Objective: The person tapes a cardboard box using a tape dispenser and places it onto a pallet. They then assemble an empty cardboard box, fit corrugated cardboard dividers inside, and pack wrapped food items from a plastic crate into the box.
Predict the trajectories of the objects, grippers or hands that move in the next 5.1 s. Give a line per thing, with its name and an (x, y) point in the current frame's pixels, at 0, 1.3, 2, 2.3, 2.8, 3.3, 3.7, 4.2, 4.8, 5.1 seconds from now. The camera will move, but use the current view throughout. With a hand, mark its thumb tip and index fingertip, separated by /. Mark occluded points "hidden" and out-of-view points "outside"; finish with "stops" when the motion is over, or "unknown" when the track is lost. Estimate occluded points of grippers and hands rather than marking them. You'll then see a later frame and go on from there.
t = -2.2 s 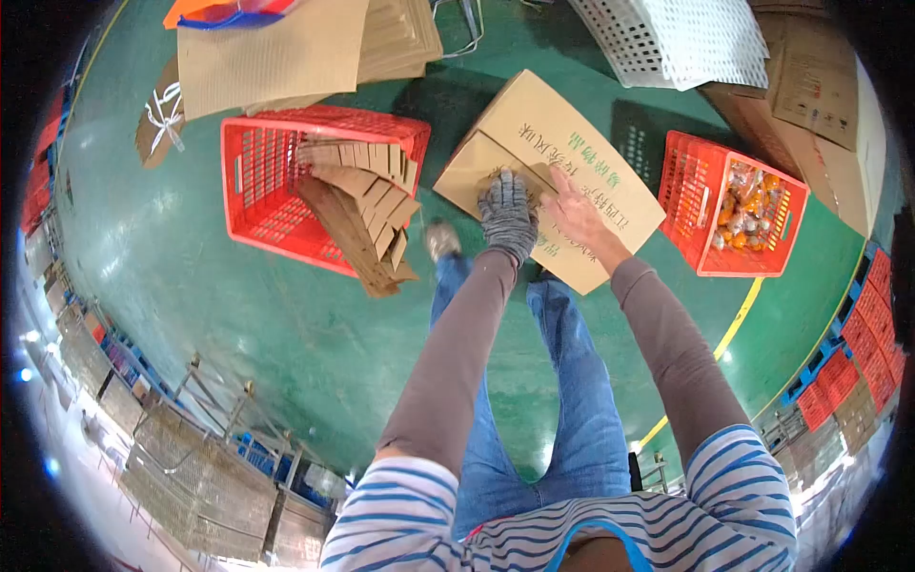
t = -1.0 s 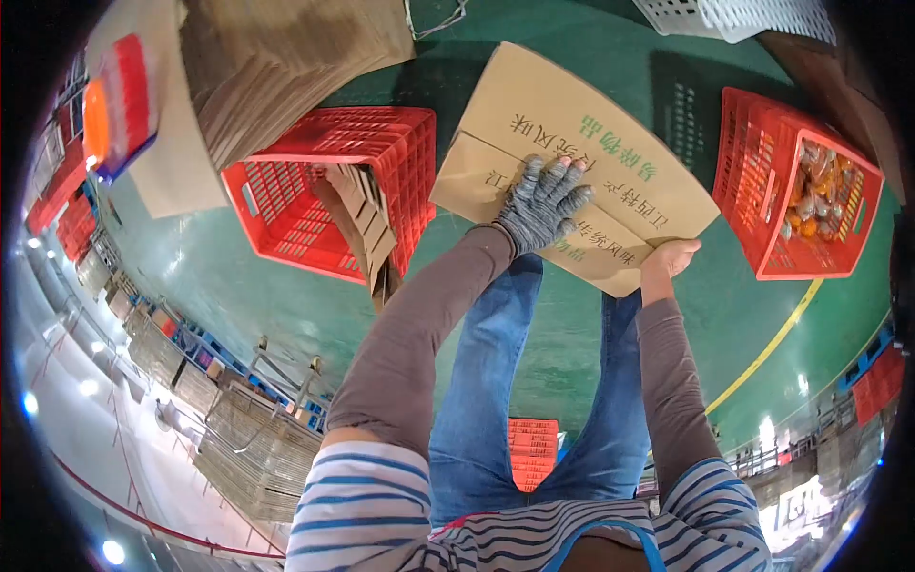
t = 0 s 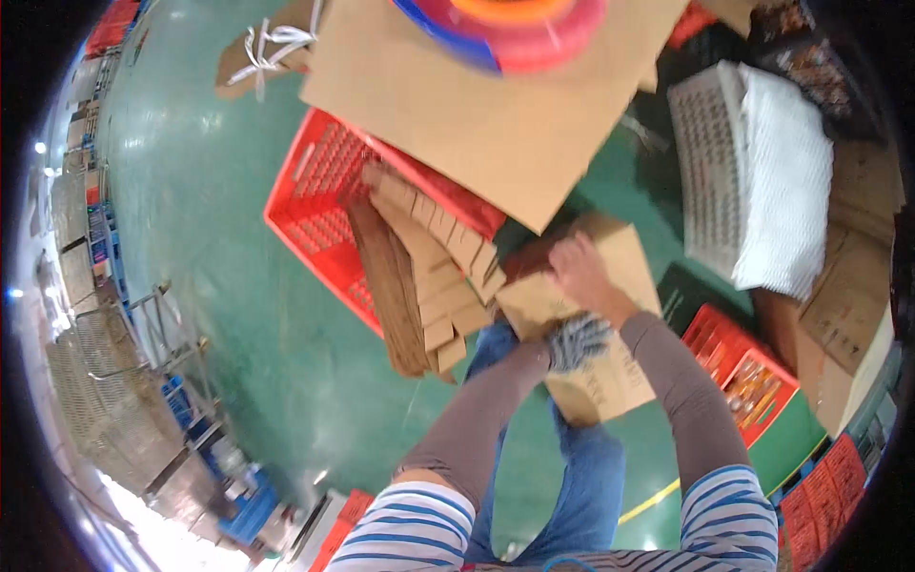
orange and blue tape dispenser: (500, 26) (626, 313) (618, 349) (606, 360) (600, 361) (592, 361) (593, 359) (585, 363) stops
left hand: (584, 361)/(602, 345) (581, 334)/(587, 317) (561, 301)/(575, 280) (566, 318)/(580, 307) (571, 340)/(586, 332) (580, 339)/(579, 339) (585, 336)/(580, 325) (572, 350)/(574, 339) (551, 318)/(556, 310) (573, 354)/(584, 351)
right hand: (551, 278)/(556, 253) (618, 350)/(614, 330) (605, 384)/(607, 354) (602, 391)/(604, 353) (602, 392)/(603, 355) stops

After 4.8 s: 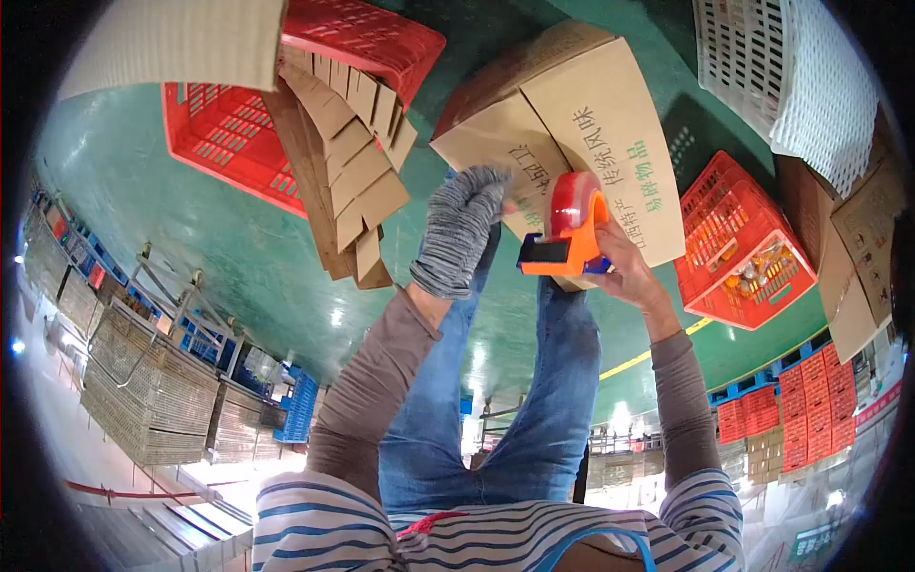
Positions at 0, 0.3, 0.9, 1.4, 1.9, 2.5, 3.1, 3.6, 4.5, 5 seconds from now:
orange and blue tape dispenser: (568, 229) (570, 227) (572, 223) (572, 224) (572, 222) (580, 218) (569, 198) (574, 207) (587, 221) (576, 205)
left hand: (498, 190)/(506, 176) (543, 235)/(559, 228) (544, 234)/(552, 232) (533, 222)/(550, 210) (555, 224)/(559, 218) (555, 180)/(555, 185) (532, 108)/(539, 117) (526, 77)/(555, 95) outside outside
right hand: (577, 276)/(584, 238) (582, 274)/(584, 236) (582, 275)/(583, 236) (580, 277)/(583, 239) (582, 276)/(585, 237) (579, 277)/(589, 211) (566, 266)/(583, 224) (573, 265)/(584, 226) (581, 275)/(600, 245) (570, 261)/(593, 236)

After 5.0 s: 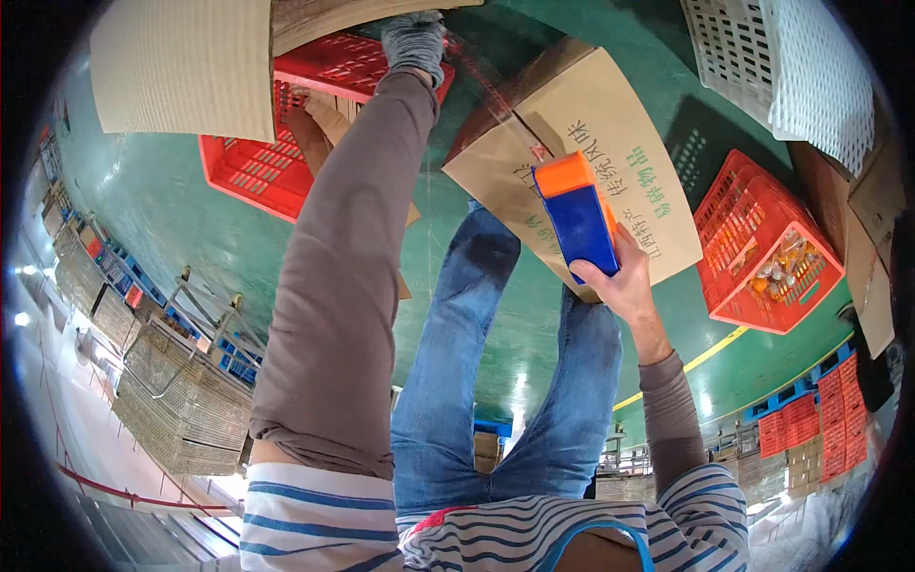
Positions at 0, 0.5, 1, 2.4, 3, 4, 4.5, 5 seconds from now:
printed cardboard box: (575, 160) (575, 160) (575, 160) (581, 186) (594, 176) (573, 170) (584, 177) (584, 177)
orange and blue tape dispenser: (576, 214) (575, 209) (574, 208) (671, 327) (662, 295) (677, 287) (714, 311) (744, 323)
left hand: (438, 18)/(437, 15) (504, 79)/(503, 68) (498, 70)/(493, 79) (637, 286)/(663, 272) (634, 295)/(652, 285) (661, 264)/(655, 253) (589, 344)/(595, 333) (525, 306)/(528, 299)
right hand: (572, 268)/(597, 244) (570, 266)/(591, 237) (571, 264)/(593, 240) (668, 355)/(675, 343) (658, 316)/(664, 304) (667, 291)/(672, 300) (693, 315)/(709, 319) (696, 341)/(729, 333)

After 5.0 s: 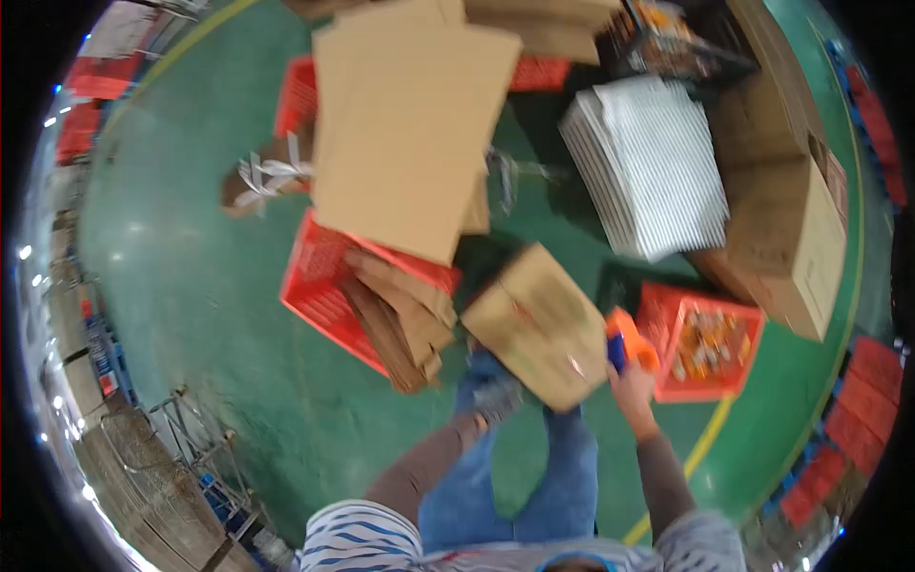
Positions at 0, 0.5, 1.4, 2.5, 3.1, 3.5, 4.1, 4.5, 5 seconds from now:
printed cardboard box: (539, 326) (539, 326) (539, 326) (551, 327) (551, 345) (552, 354) (566, 347) (582, 406) outside
orange and blue tape dispenser: (629, 343) (543, 329) (370, 141) hidden (389, 146) stops
left hand: (513, 394)/(515, 392) (464, 338)/(467, 318) (462, 361)/(467, 352) (519, 265)/(519, 274) (512, 295)/(494, 288) (532, 329)/(511, 304) (542, 329)/(518, 302) (535, 440)/(504, 398) (329, 553)/(319, 512)
right hand: (609, 366)/(630, 358) (553, 367)/(554, 337) (398, 162)/(387, 132) (612, 369)/(602, 371) (631, 385)/(620, 381) (634, 390)/(623, 384) (630, 389)/(629, 383) (658, 437)/(645, 428) outside

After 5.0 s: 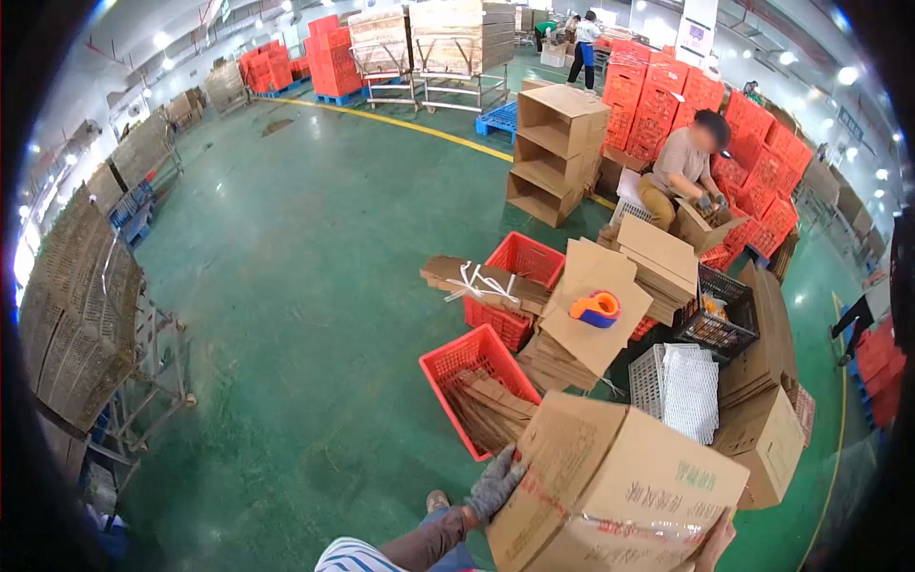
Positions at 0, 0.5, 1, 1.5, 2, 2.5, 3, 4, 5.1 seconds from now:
printed cardboard box: (615, 489) (415, 311) (344, 177) (395, 118) (447, 95) (505, 79) (530, 68) (534, 98) (534, 98)
left hand: (522, 466)/(510, 446) (314, 262)/(322, 262) (287, 154)/(291, 156) (365, 94)/(369, 97) (423, 76)/(425, 80) (488, 59)/(490, 64) (509, 57)/(511, 61) unknown
right hand: (724, 515)/(713, 517) (542, 329)/(536, 348) (413, 167)/(415, 181) (435, 111)/(431, 120) (476, 89)/(473, 96) (533, 77)/(531, 80) (552, 61)/(553, 65) (550, 90)/(554, 92) (550, 96)/(553, 101)

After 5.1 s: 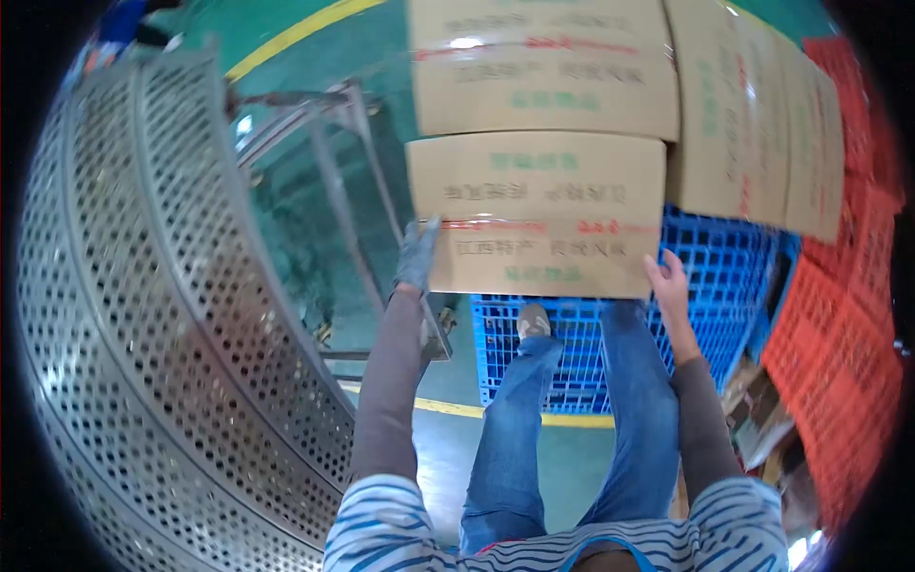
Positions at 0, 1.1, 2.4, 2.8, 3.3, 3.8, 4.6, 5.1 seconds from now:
printed cardboard box: (538, 214) (592, 210) (592, 210) hidden hidden hidden hidden hidden
left hand: (432, 220)/(420, 218) (607, 377)/(606, 363) (648, 513)/(648, 509) outside outside outside outside outside/(656, 570)
right hand: (647, 260)/(659, 253) (731, 402)/(719, 404) (536, 539)/(535, 535) outside (499, 561)/(499, 563) outside outside outside/(631, 571)

